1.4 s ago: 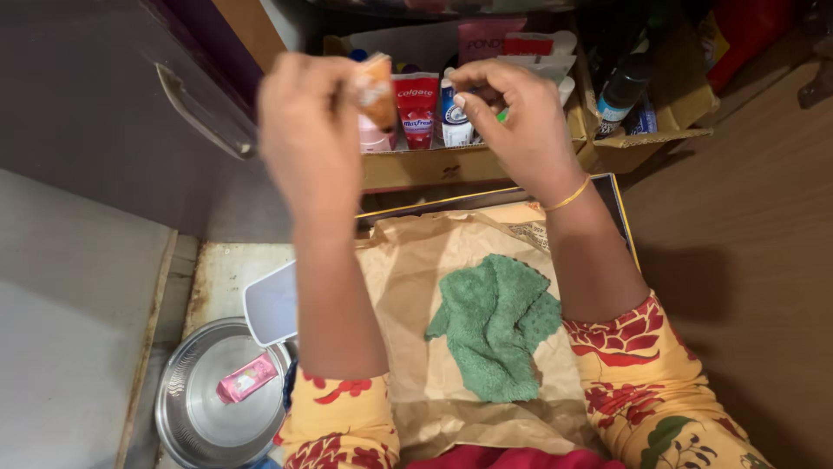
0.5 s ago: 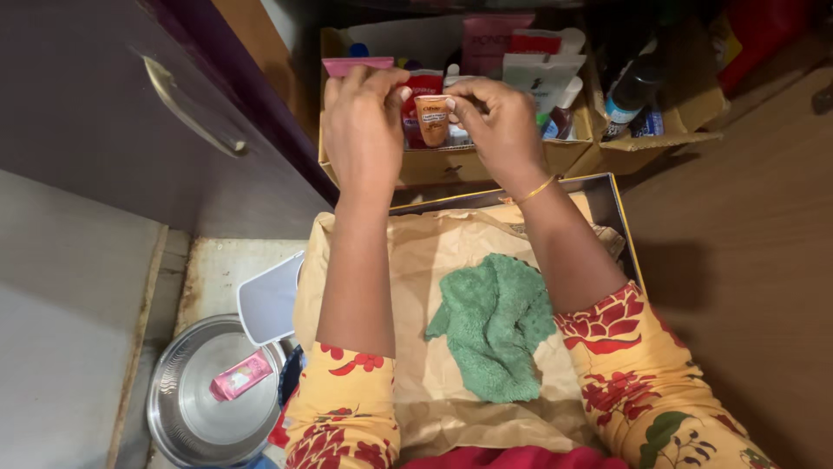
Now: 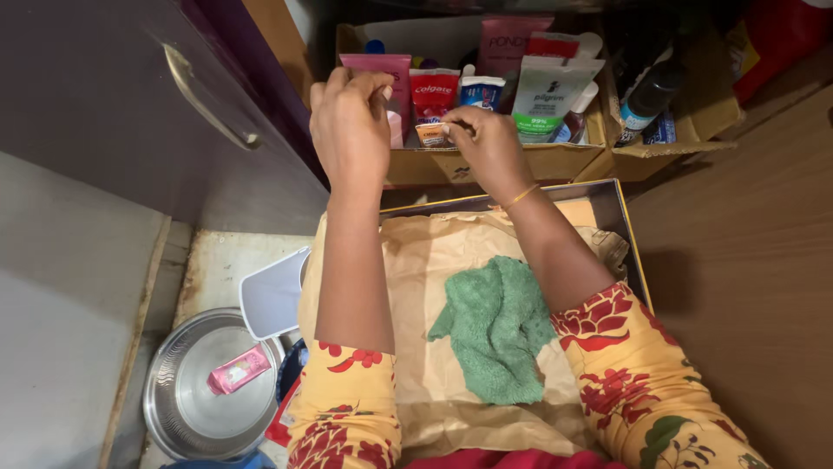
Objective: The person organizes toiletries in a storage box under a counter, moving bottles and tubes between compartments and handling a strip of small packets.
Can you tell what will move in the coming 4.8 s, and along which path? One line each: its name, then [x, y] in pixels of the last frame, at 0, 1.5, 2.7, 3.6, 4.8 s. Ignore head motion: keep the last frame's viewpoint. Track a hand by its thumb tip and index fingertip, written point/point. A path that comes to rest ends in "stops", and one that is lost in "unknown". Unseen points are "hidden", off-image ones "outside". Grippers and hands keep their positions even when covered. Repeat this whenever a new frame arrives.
left hand: [380, 92]/[385, 82] [366, 111]/[366, 98] [346, 121]/[358, 98] [379, 137]/[386, 96] [375, 139]/[386, 97]
right hand: [446, 126]/[446, 119] [445, 138]/[446, 130] [466, 112]/[455, 102] [461, 116]/[456, 104] [470, 153]/[437, 138]

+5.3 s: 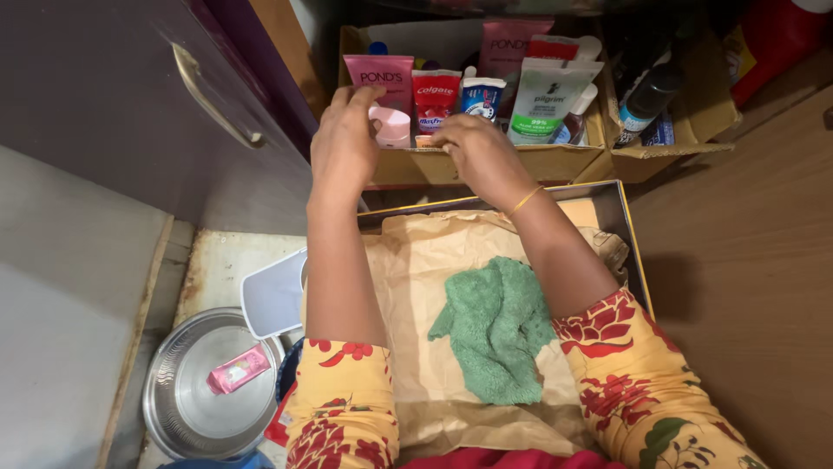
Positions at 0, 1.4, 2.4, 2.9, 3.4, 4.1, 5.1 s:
small orange tube: [426, 142] [434, 142] [460, 136] stops
left hand: [369, 127]/[380, 91] [369, 136]/[382, 98] [433, 88]/[447, 68] [495, 127]/[510, 109] [491, 134]/[496, 118] [484, 134]/[486, 116] [453, 134]/[456, 119]
right hand: [449, 149]/[435, 139] [444, 140]/[443, 130] [601, 74]/[585, 58] [616, 75]/[605, 62] [614, 74]/[609, 54] [587, 86]/[588, 55] [573, 91]/[579, 71]

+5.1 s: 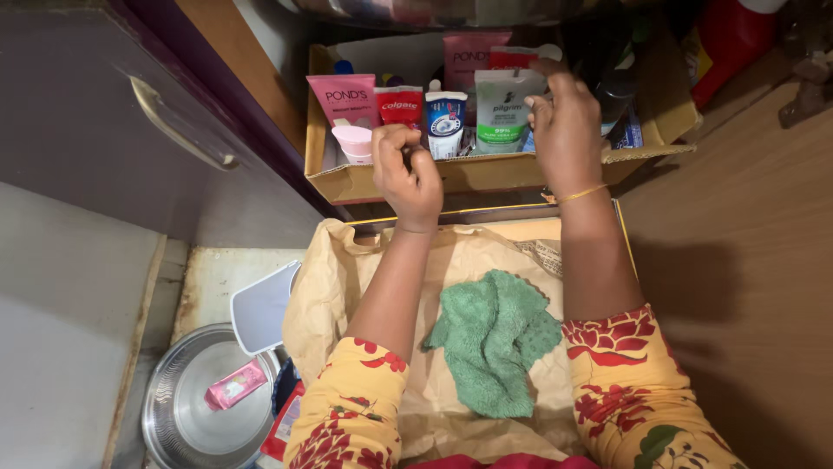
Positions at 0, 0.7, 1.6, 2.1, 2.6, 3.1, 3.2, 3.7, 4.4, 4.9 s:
white and green Pilgrim tube: [504, 111] [500, 111] [498, 112] [503, 110] [507, 109] [495, 126] [493, 134] hidden hidden hidden
left hand: [414, 150]/[414, 136] [416, 151]/[419, 135] [417, 151]/[420, 135] [416, 151]/[420, 136] [408, 148]/[412, 136] [363, 144]/[367, 136] [365, 146]/[368, 136] [372, 147]/[374, 137] stops
right hand: [535, 98]/[538, 78] [535, 94]/[537, 91] [537, 93]/[528, 70] [522, 110]/[531, 56] [531, 89]/[550, 58] [484, 103]/[489, 79] [484, 101]/[489, 79] [464, 103]/[473, 99] [476, 104]/[481, 99] [472, 106]/[475, 93]

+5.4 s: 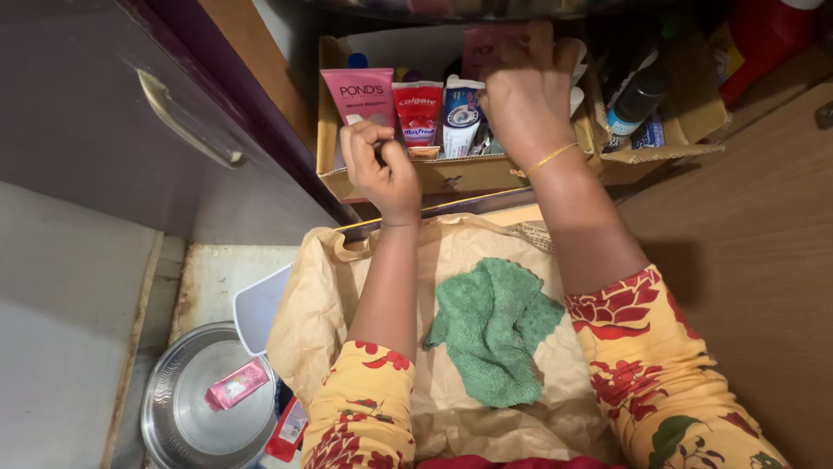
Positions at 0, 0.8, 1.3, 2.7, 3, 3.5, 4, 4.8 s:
left hand: [384, 144]/[388, 135] [385, 145]/[389, 135] [384, 145]/[388, 135] [409, 144]/[414, 137] [419, 146]/[424, 136] [463, 146]/[469, 136] [472, 147]/[477, 137] [473, 149]/[475, 139]
right hand: [488, 103]/[496, 93] [494, 102]/[501, 90] [483, 107]/[493, 95] [578, 89]/[595, 58] [586, 97]/[583, 69] [641, 87]/[632, 62] [687, 79]/[669, 56] [569, 114]/[557, 98]

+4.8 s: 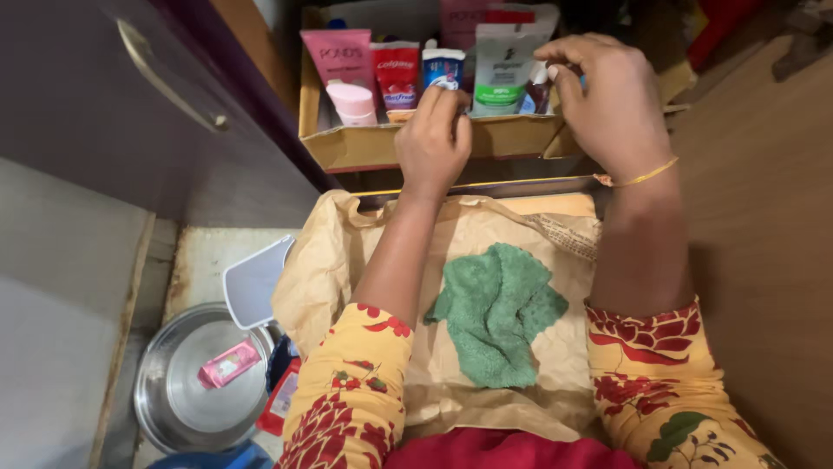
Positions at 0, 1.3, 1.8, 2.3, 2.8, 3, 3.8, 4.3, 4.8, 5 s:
white and green Pilgrim tube: [505, 70] [505, 70] [505, 70] [505, 70] [509, 70] [514, 70] [516, 72] [534, 57] [518, 49] [479, 22]
left hand: [461, 113]/[464, 102] [448, 110]/[453, 101] [417, 109]/[424, 94] [387, 85]/[392, 58] [398, 84]/[404, 62] [395, 83]/[401, 61] [429, 87]/[434, 66] [502, 104]/[477, 43] [482, 105]/[468, 59] [463, 85]/[436, 48]
right hand: [557, 72]/[544, 55] [605, 44]/[603, 22] [540, 59]/[557, 31] [536, 54]/[547, 26] [528, 67]/[536, 31] [529, 69]/[538, 35] [544, 50]/[545, 35] [582, 37]/[582, 29] [569, 22]/outside [581, 24]/outside

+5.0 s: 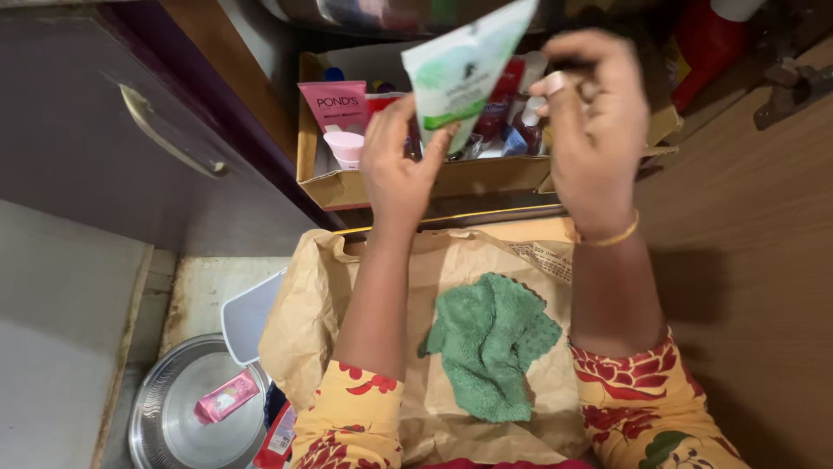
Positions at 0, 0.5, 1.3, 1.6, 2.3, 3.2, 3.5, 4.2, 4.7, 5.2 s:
white and green Pilgrim tube: [462, 78] [426, 74] [427, 74] [426, 74] [428, 72] [543, 90] [564, 73] [562, 69] [503, 96] [483, 112]
strip of silver and pink sachets: hidden hidden hidden [468, 149] [509, 219] [482, 260] [482, 268] [524, 273] [534, 273] [534, 273]
left hand: [450, 130]/[423, 98] [430, 124]/[396, 100] [433, 123]/[399, 99] [434, 122]/[398, 100] [437, 120]/[401, 98] [512, 148]/[483, 131] [512, 192]/[476, 160] [513, 285]/[538, 284] [486, 208]/[480, 214] [418, 140]/[432, 106]
right hand: [556, 81]/[557, 53] [473, 152]/[473, 150] [494, 147]/[487, 144] [496, 149]/[495, 141] [528, 239]/[516, 249] [530, 107]/[559, 51] [548, 90]/[591, 31] [549, 84]/[595, 25] [501, 106]/[518, 65] [490, 119]/[504, 73]

